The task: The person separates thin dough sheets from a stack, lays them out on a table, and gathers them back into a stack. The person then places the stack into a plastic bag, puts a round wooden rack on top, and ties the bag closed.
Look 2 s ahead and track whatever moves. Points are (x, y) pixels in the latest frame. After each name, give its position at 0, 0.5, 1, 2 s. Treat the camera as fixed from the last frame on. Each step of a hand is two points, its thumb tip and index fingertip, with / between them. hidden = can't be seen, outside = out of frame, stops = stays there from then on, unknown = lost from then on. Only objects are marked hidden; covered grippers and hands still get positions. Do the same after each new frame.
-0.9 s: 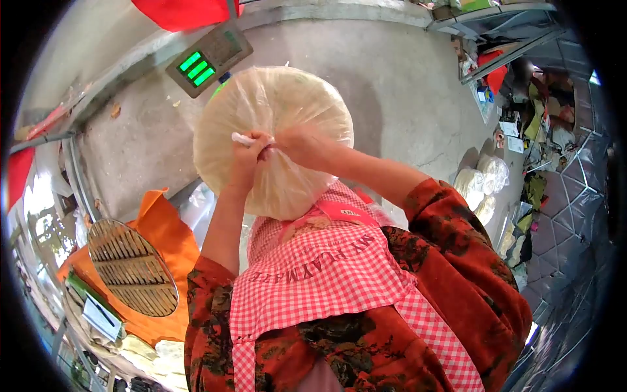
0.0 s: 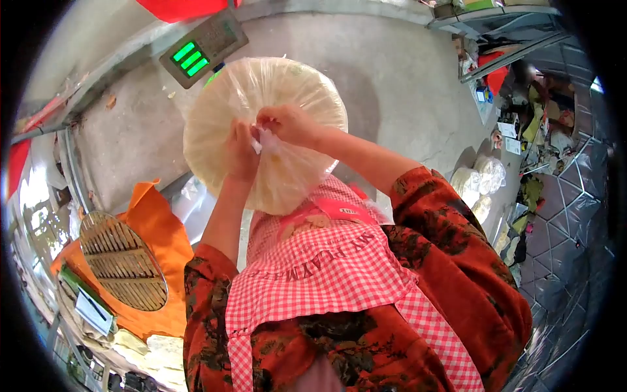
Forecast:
clear plastic bag of dough sheets: (265, 132) (263, 133) (262, 132) (257, 145)
left hand: (256, 130)/(251, 129) (255, 137)/(253, 137) (209, 152)/(187, 133) (288, 202)/(264, 181)
right hand: (265, 124)/(260, 122) (262, 124)/(258, 121) (317, 113)/(320, 86) (269, 85)/(267, 60)

